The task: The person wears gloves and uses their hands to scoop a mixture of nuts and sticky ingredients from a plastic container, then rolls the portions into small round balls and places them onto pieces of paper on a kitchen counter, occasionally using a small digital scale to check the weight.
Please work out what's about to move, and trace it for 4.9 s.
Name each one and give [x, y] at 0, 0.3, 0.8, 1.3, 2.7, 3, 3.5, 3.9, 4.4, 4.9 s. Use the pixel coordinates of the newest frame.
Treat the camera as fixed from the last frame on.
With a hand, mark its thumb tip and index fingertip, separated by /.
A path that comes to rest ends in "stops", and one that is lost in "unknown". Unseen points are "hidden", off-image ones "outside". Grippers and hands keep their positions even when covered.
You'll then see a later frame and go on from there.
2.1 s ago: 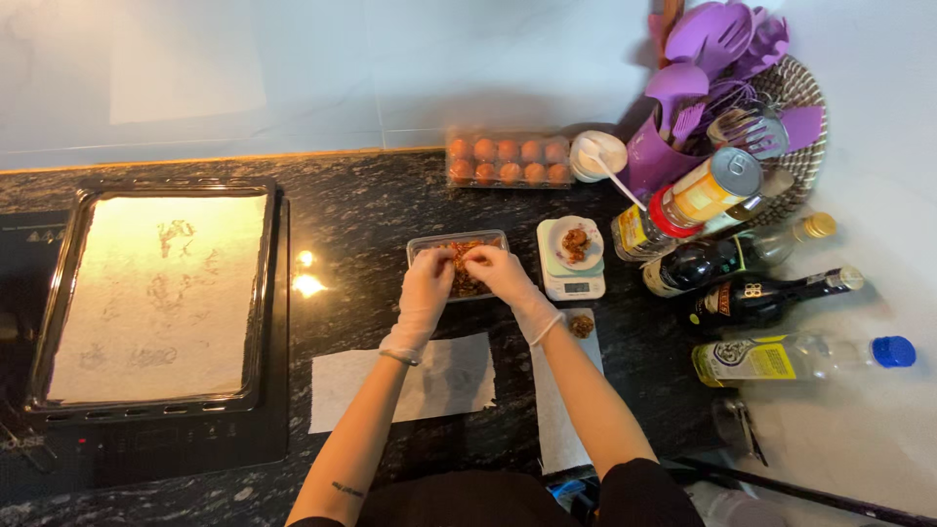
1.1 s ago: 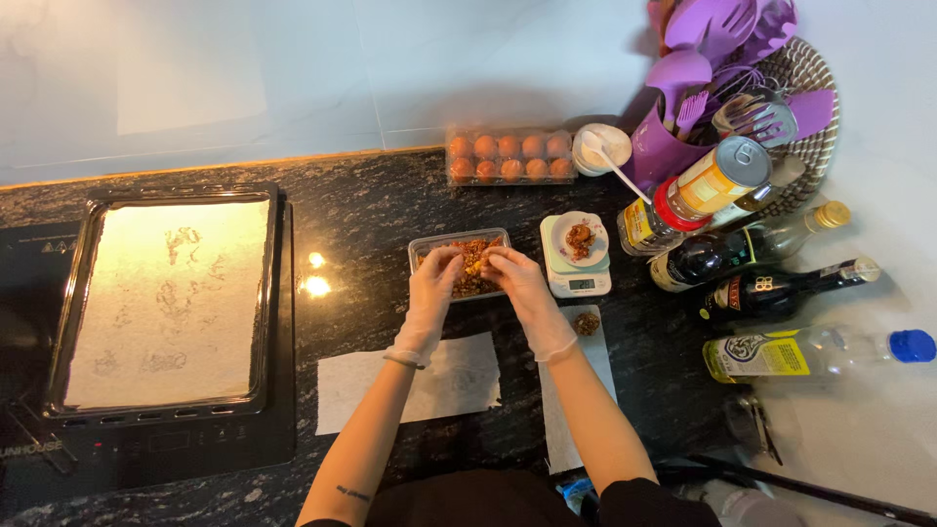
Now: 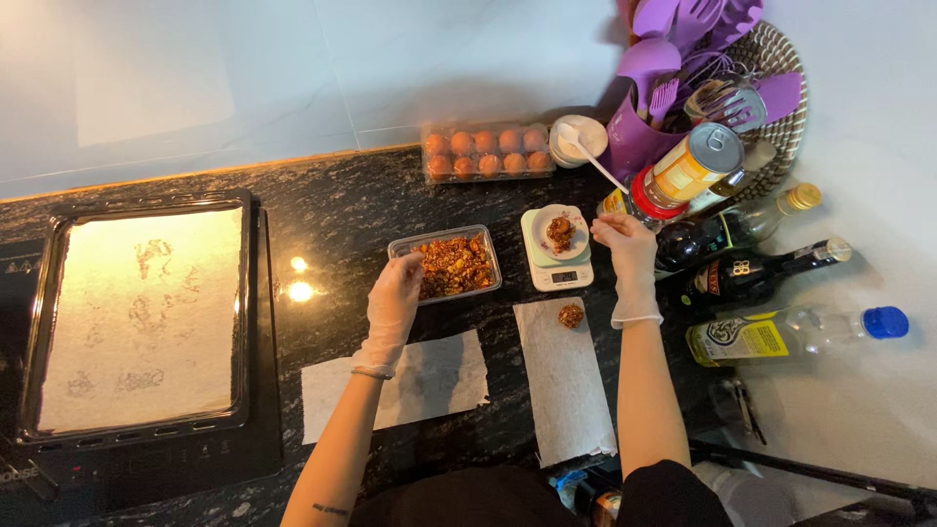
brown nut mixture ball: [559, 231] [559, 231] [562, 232] [560, 234] [595, 214] [597, 212] [587, 219] [488, 236] [452, 248] [425, 255]
left hand: [422, 268]/[418, 257] [419, 266]/[416, 258] [411, 269]/[407, 257] [409, 271]/[406, 257] [553, 256]/[562, 249] [551, 259]/[564, 255] [546, 216]/[549, 207] [479, 258]/[490, 238] [451, 245]/[444, 226] [414, 236]/[418, 243]
right hand: [599, 224]/[601, 216] [599, 220]/[602, 209] [565, 230]/[575, 198] [554, 245]/[553, 223] [590, 221]/[589, 210] [595, 218]/[592, 208] [592, 215]/[588, 206] [500, 219]/[483, 223] [471, 226]/[443, 235] [487, 244]/[463, 247]

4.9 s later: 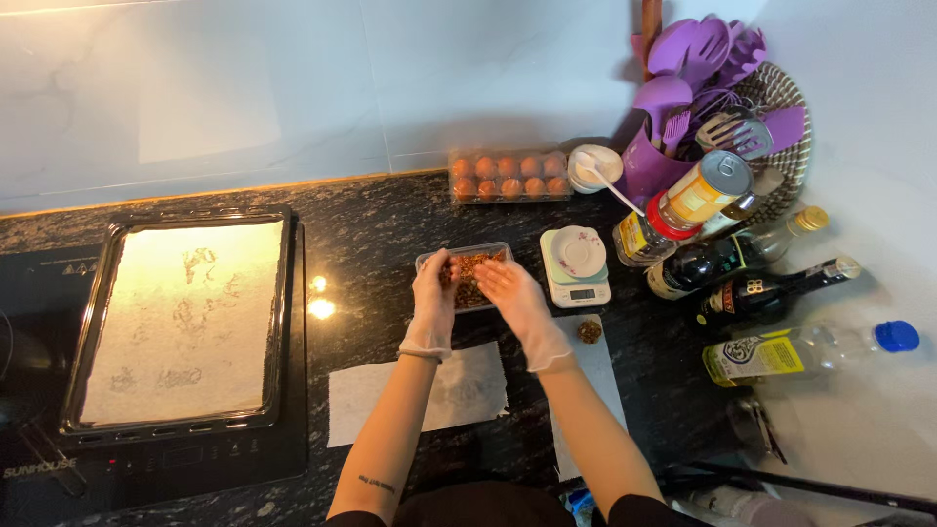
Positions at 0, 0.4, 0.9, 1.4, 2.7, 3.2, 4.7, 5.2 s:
brown nut mixture ball: [449, 271] [456, 272] [465, 273] [475, 274] [494, 274] hidden [487, 271] [484, 276]
left hand: [440, 252]/[444, 259] [476, 266]/[485, 258] [478, 267]/[468, 228] [487, 275]/[484, 248] [418, 254]/[428, 228] [492, 273]/[493, 246] [486, 292]/[489, 248] [484, 300]/[482, 252]
right hand: [508, 262]/[486, 264] [477, 258]/[451, 253] [479, 256]/[464, 255] [494, 245]/[467, 252] [497, 240]/[497, 258] [486, 253]/[465, 247] [501, 248]/[477, 247] [496, 251]/[470, 253]

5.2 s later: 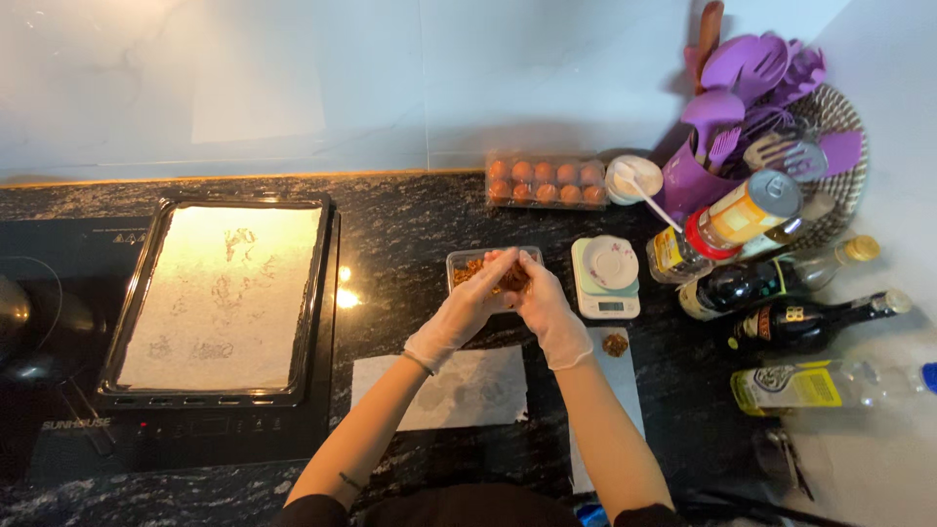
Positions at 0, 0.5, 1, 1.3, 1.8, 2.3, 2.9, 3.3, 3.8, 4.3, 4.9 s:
brown nut mixture ball: [511, 277] [513, 272] [507, 273] [545, 294] [592, 349] [594, 343] [595, 342] [595, 342] [601, 342] stops
left hand: [510, 300]/[512, 252] [504, 289]/[514, 253] [515, 290]/[504, 243] [547, 312]/[546, 275] [601, 362]/[601, 328] [592, 361]/[600, 317] [588, 339]/[588, 316] [574, 356]/[572, 347] [595, 343]/[590, 340] [594, 335]/[587, 331] [594, 342]/[593, 341]
right hand: [525, 252]/[499, 253] [533, 257]/[514, 253] [539, 260]/[515, 256] [567, 295]/[555, 283] [613, 352]/[614, 340] [646, 362]/[654, 340] [638, 356]/[647, 334] [633, 353]/[638, 334] [640, 354]/[643, 337] [625, 356]/[628, 340] [618, 350]/[620, 338]

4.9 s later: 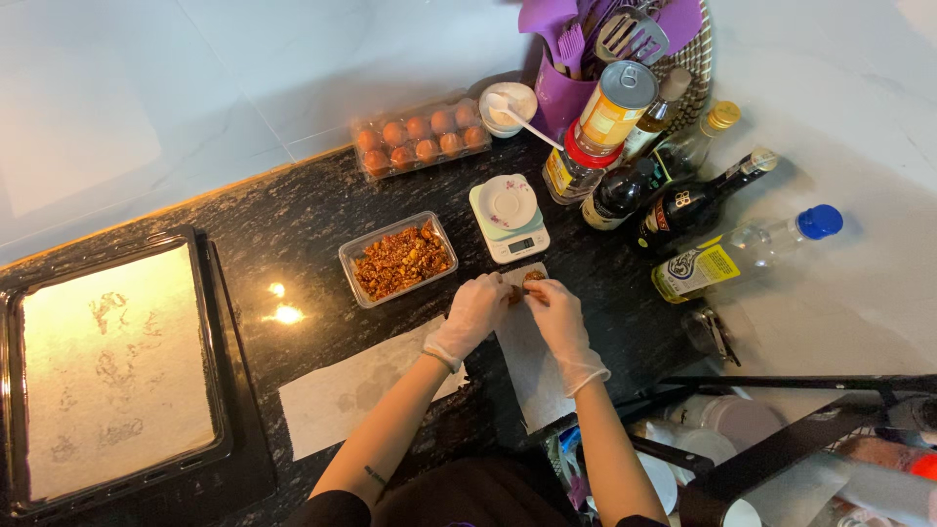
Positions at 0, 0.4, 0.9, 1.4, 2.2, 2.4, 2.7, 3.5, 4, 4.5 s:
brown nut mixture ball: hidden hidden hidden hidden hidden hidden hidden [387, 249] [410, 265] [405, 258]
left hand: [506, 296]/[504, 294] [497, 301]/[502, 292] [341, 275]/[343, 254] [339, 287]/[338, 261] [343, 289]/[332, 261] [343, 291]/[331, 262] [343, 291]/[328, 262] [364, 261]/[349, 252] [378, 260]/[360, 257] [380, 266]/[366, 255]
right hand: [528, 297]/[527, 284] [534, 282]/[533, 269] [399, 269]/[390, 241] [383, 272]/[376, 240] [385, 267]/[365, 253] [384, 265]/[360, 252] [378, 270]/[360, 262] [388, 247]/[380, 243] [409, 245]/[404, 248] [406, 247]/[401, 247]

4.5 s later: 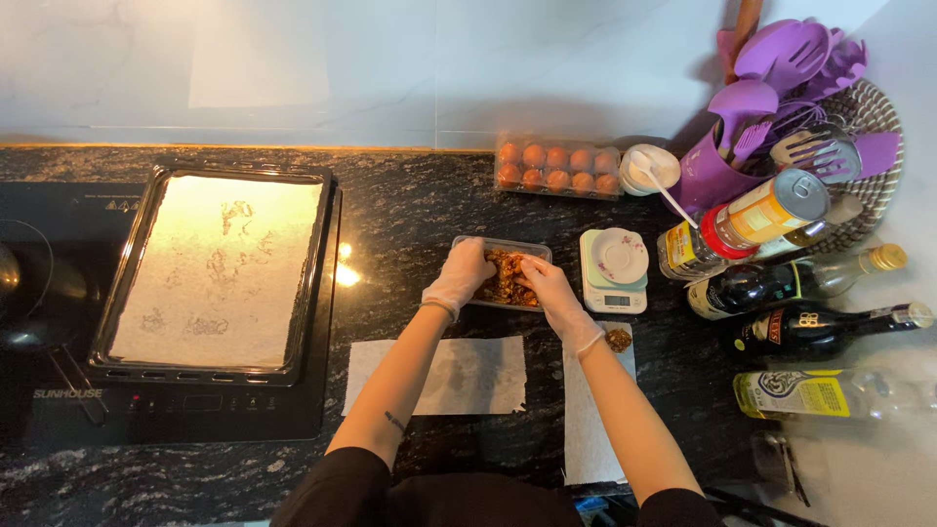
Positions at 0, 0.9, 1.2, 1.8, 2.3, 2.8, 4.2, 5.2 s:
brown nut mixture ball: [517, 269] [516, 269] [522, 275] [524, 274] [518, 269] hidden [467, 265] [501, 269]
left hand: [491, 267]/[482, 253] [511, 277]/[510, 239] [506, 287]/[523, 252] [493, 270]/[493, 257] [518, 278]/[515, 242] [478, 218]/[480, 244] [475, 242]/[481, 243] [496, 244]/[510, 243]
right hand: [525, 260]/[515, 258] [529, 261]/[515, 254] [534, 255]/[516, 253] [529, 245]/[529, 260] [542, 242]/[508, 249] [536, 246]/[491, 265] [460, 328]/[463, 330] [512, 271]/[511, 263]

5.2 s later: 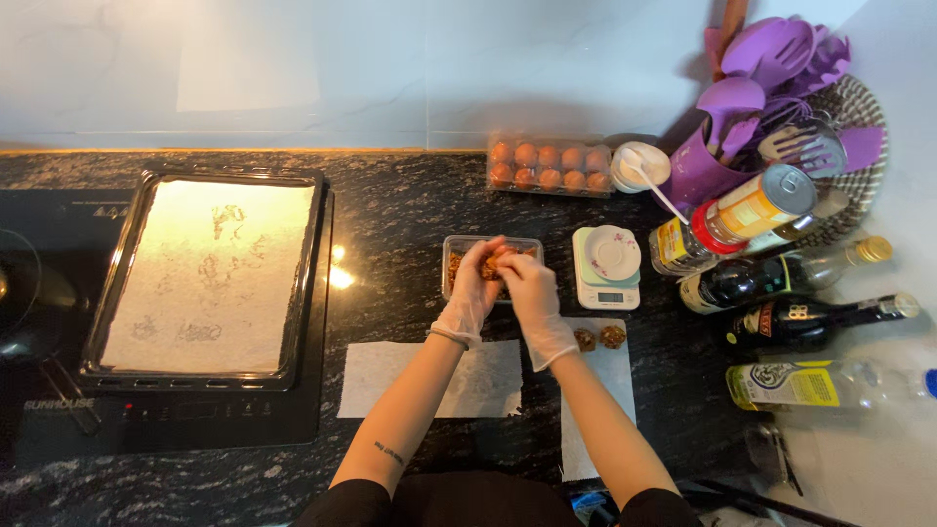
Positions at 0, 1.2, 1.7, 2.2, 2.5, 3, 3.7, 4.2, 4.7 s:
brown nut mixture ball: [490, 268] [508, 269] [522, 267] [533, 266] [536, 269] [535, 271] [519, 273] [531, 271] [528, 274]
left hand: [485, 243]/[499, 242] [500, 279]/[497, 232] [507, 289]/[519, 260] [477, 290]/[479, 287] [490, 327]/[490, 324] [485, 323]/[483, 319] [503, 256]/[502, 250] [456, 282]/[467, 275] [458, 275]/[464, 269]
right hand: [501, 270]/[500, 262] [528, 250]/[505, 250] [524, 252]/[506, 253] [543, 238]/[538, 257] [548, 252]/[530, 250] [549, 255]/[527, 250] [530, 255]/[510, 249] [538, 253]/[523, 251] [540, 256]/[520, 256]

